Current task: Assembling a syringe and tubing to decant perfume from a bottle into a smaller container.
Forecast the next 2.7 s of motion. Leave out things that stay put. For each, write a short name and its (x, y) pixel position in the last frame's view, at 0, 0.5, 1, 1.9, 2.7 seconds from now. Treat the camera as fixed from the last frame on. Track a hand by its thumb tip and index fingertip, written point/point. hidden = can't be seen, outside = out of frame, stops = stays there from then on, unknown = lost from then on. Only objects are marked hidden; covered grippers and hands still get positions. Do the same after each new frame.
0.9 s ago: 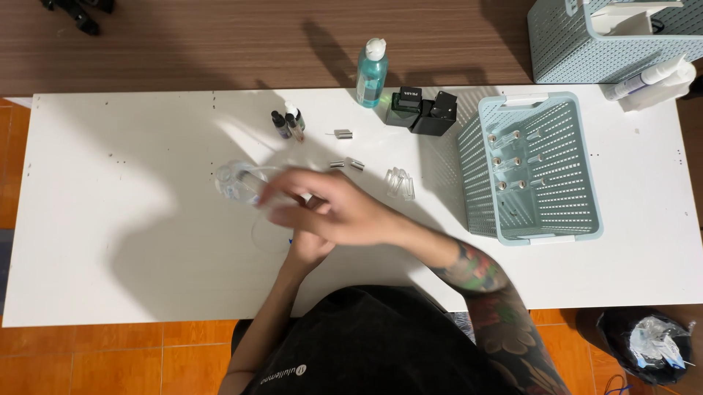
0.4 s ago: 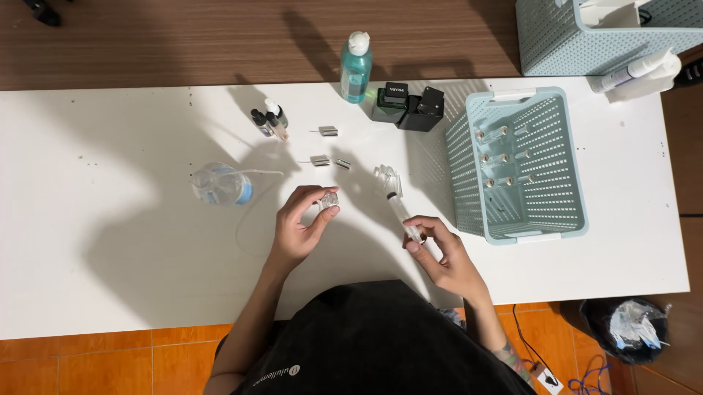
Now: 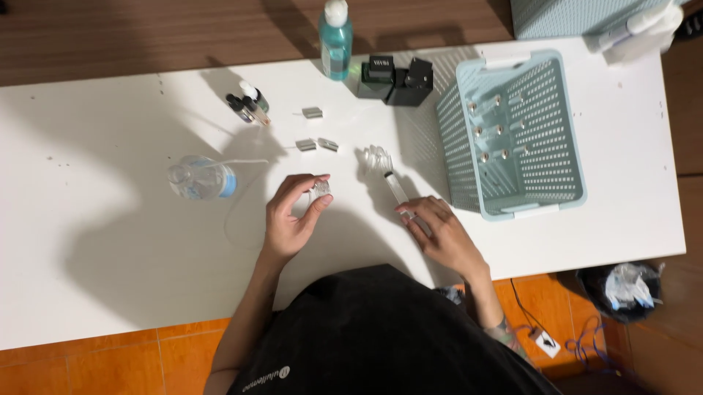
clear plastic syringe: (400, 195) (380, 206) (372, 220) stops
small clear glass vial: (320, 190) (315, 195) (303, 198) (299, 195) (306, 202)
silver spray cap: (328, 145) (328, 145) (328, 145) (354, 203) (321, 323)
left hand: (329, 196)/(326, 176) (323, 201)/(319, 186) (314, 204)/(308, 186) (310, 202)/(302, 184) (313, 208)/(311, 191)
right hand: (402, 221)/(396, 212) (400, 225)/(390, 224) (336, 158)/(335, 135) (352, 214)/(345, 196) (367, 344)/(353, 322)

